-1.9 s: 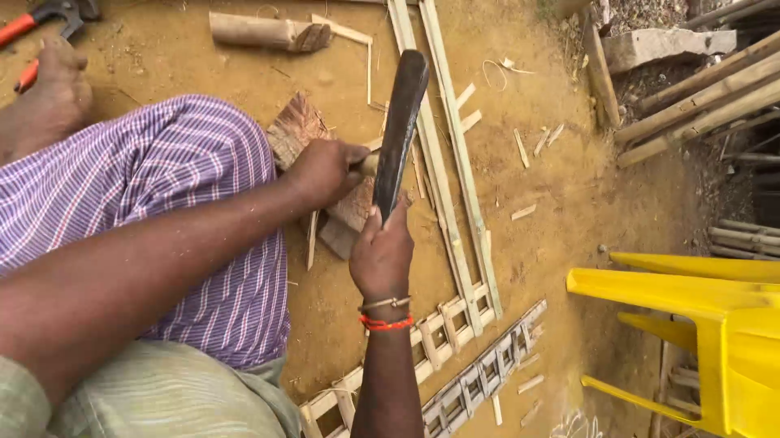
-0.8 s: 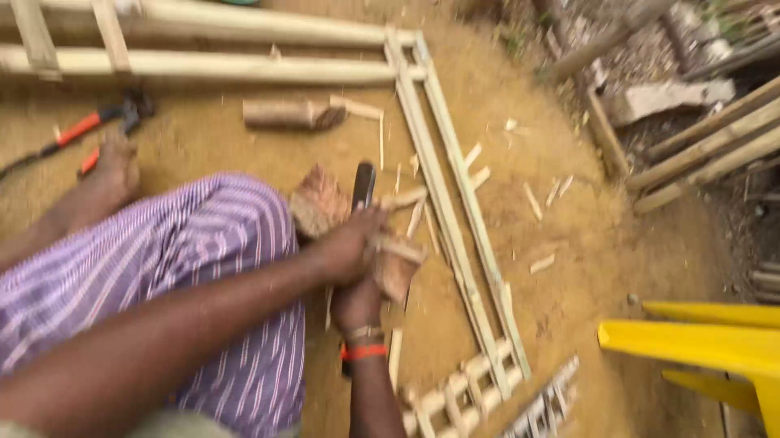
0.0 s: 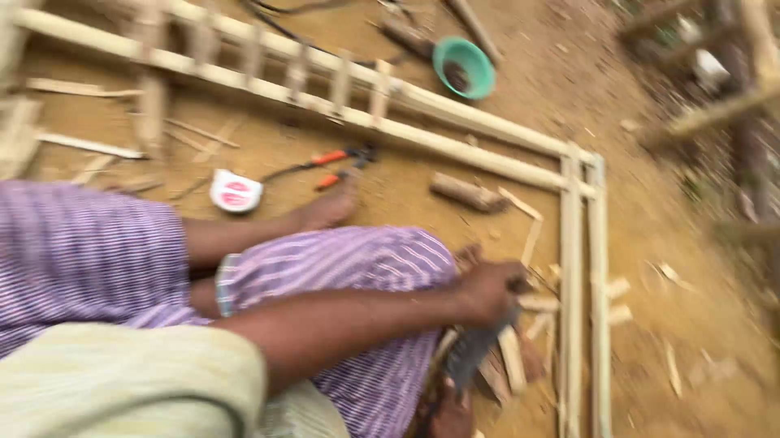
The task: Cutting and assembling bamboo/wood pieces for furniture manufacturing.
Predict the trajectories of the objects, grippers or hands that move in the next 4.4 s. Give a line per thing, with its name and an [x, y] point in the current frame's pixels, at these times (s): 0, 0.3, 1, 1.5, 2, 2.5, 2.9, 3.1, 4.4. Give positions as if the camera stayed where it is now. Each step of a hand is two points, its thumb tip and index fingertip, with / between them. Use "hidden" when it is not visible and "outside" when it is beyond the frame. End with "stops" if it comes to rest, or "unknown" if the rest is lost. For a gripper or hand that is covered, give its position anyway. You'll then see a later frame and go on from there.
dark steel machete: [469, 350] [537, 337] [515, 280] [533, 281] [477, 299] [460, 309] [503, 312] [519, 302] [451, 303]
short split bamboo piece: [531, 301] [521, 290] [486, 281] [483, 282] [490, 291] [481, 273] [481, 276] [487, 277] [476, 242]
left hand: [516, 297]/[517, 294] [500, 297]/[508, 299] [477, 285]/[475, 284] [477, 285]/[475, 285] [481, 292]/[482, 288] [468, 275]/[489, 254] [483, 280]/[490, 255] [484, 281]/[480, 271] [471, 263]/[473, 253]
right hand: [436, 358]/[427, 364] [497, 369]/[488, 374] [491, 331]/[493, 334] [503, 329]/[501, 332] [459, 329]/[455, 326] [443, 337]/[440, 345] [479, 347]/[472, 349] [489, 343]/[484, 347] [427, 327]/[421, 340]

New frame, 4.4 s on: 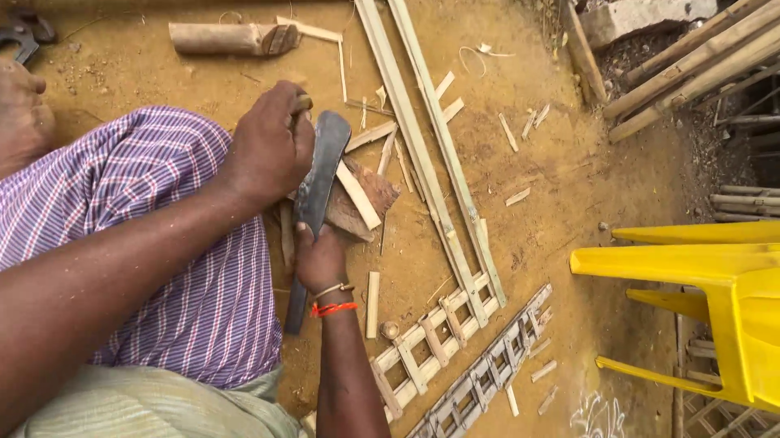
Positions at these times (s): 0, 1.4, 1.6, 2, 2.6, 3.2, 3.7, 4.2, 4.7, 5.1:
dark steel machete: [317, 189] [346, 206] [451, 228] [480, 177] [373, 138] [371, 136] [360, 132] [553, 101] [409, 86] [328, 168]
short split bamboo piece: [301, 105] [332, 123] [349, 151] [348, 163] [350, 164] [350, 162] [347, 162] [440, 105] [386, 121] [339, 127]
left hand: [304, 134]/[303, 121] [332, 140]/[335, 133] [345, 166]/[345, 152] [343, 178]/[344, 158] [342, 180]/[344, 165] [345, 175]/[343, 169] [335, 182]/[340, 168] [318, 145]/[279, 74] [317, 82]/[287, 78] [354, 148]/[344, 142]
right hand: [299, 224]/[301, 239] [323, 264]/[330, 265] [404, 257]/[404, 259] [431, 236]/[425, 242] [356, 200]/[358, 204] [354, 199]/[355, 203] [349, 196]/[356, 194] [470, 189]/[468, 190] [367, 180]/[371, 189] [307, 201]/[313, 210]

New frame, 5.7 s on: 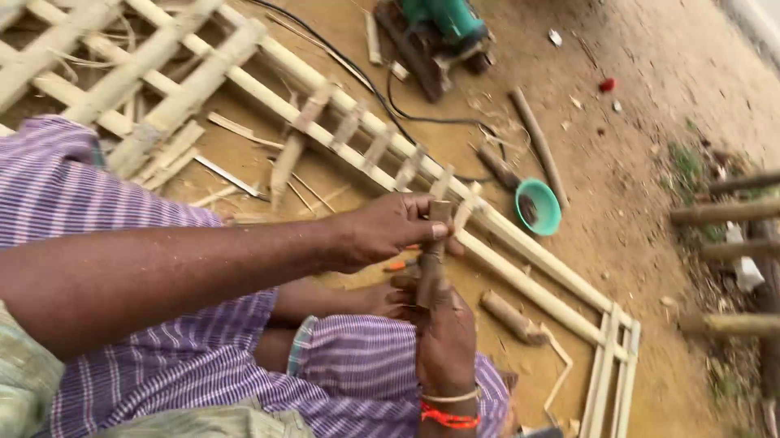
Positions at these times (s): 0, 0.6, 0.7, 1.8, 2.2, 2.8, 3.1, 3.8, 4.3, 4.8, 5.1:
short split bamboo piece: [433, 255] [216, 98] [221, 98] [232, 64] [254, 61] [246, 43] [252, 46] [217, 46] stops
tapered wooden wedge: [286, 164] [286, 164] [286, 164] [286, 164] [286, 164] [286, 164] [286, 164] [292, 157] [257, 134] [203, 147] [203, 147]
left hand: [446, 224]/[452, 231] [225, 63]/[219, 45] [229, 72]/[218, 55] [262, 92]/[267, 89] [258, 108]/[259, 94] [286, 97]/[269, 84] [295, 102]/[270, 90] [221, 86]/[201, 37] [226, 88]/[205, 47] [228, 96]/[213, 72] [258, 154]/[258, 143]
right hand: [448, 279]/[424, 263] [268, 158]/[266, 161] [279, 148]/[276, 151] [255, 121]/[247, 128] [279, 116]/[266, 119] [260, 109]/[247, 113] [268, 111]/[257, 112] [269, 176]/[295, 179] [236, 147]/[269, 147] [243, 179]/[278, 169] [411, 244]/[410, 241]

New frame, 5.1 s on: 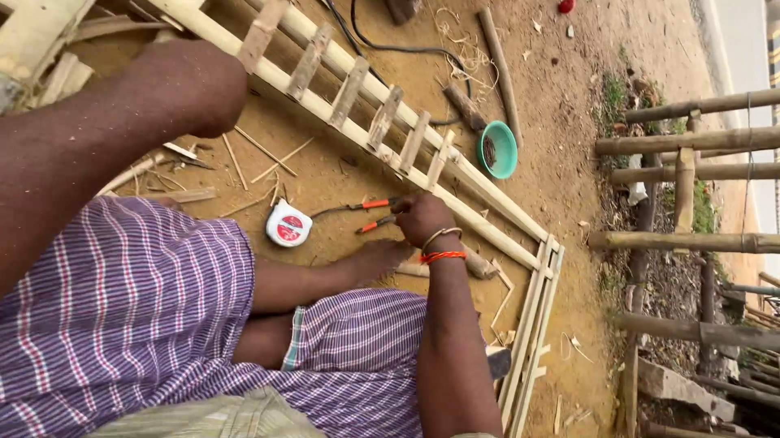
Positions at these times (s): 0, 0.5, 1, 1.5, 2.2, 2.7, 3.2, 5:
dark steel machete: [497, 363] hidden hidden hidden hidden hidden [462, 377] hidden
bamboo slat with a node: [412, 268] [409, 250] outside outside outside outside hidden [332, 9]
left hand: [212, 106]/[207, 87] [362, 212]/[375, 186] outside/[130, 6] [138, 5]/[125, 6] [151, 19]/[129, 7] [129, 13]/[110, 6] [200, 82]/[172, 76] [548, 83]/[546, 82]
right hand: [398, 216]/[395, 211] [395, 247]/[415, 237] outside outside outside outside [471, 339]/[483, 341] unknown

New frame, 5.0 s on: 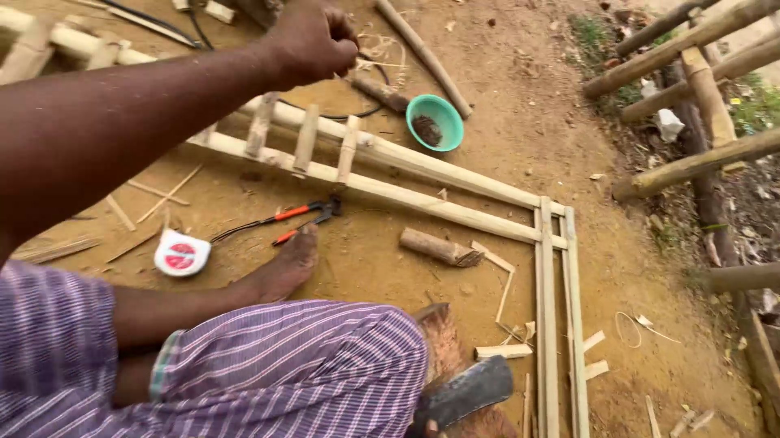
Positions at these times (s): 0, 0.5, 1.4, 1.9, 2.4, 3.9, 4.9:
dark steel machete: hidden hidden [154, 208] [82, 156] [91, 137] [74, 149] [55, 154]
bamboo slat with a node: [29, 51] [29, 51] [15, 91] [19, 92] [35, 89] [30, 69] [13, 81]
left hand: [348, 56]/[349, 56] [29, 40]/[28, 41] [68, 42]/[66, 48] [75, 44]/[72, 47] [89, 56]/[84, 56] [75, 104]/[54, 116] [59, 117]/[43, 117]

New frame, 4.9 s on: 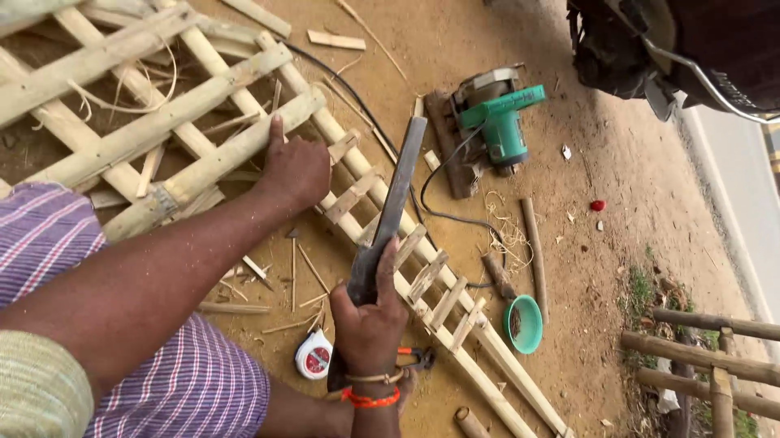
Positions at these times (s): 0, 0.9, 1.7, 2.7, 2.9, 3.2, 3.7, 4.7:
dark steel machete: [378, 243] [357, 253] [434, 218] [350, 301] [354, 288] [354, 288] [354, 288] [361, 289]
bamboo slat with a node: [338, 150] [343, 141] [341, 143] [315, 167] [335, 149] [335, 149] [335, 149] [348, 150]
left hand: [324, 167]/[308, 159] [328, 167]/[310, 147] [319, 167]/[313, 168] [302, 180]/[291, 180] unknown
right hand: [345, 283]/[399, 233] [324, 294]/[374, 245] [373, 251]/[443, 231] [323, 320]/[359, 312] [473, 279]/[470, 278] [522, 301]/[529, 302] [553, 302]/[553, 302] [324, 333]/[347, 339]

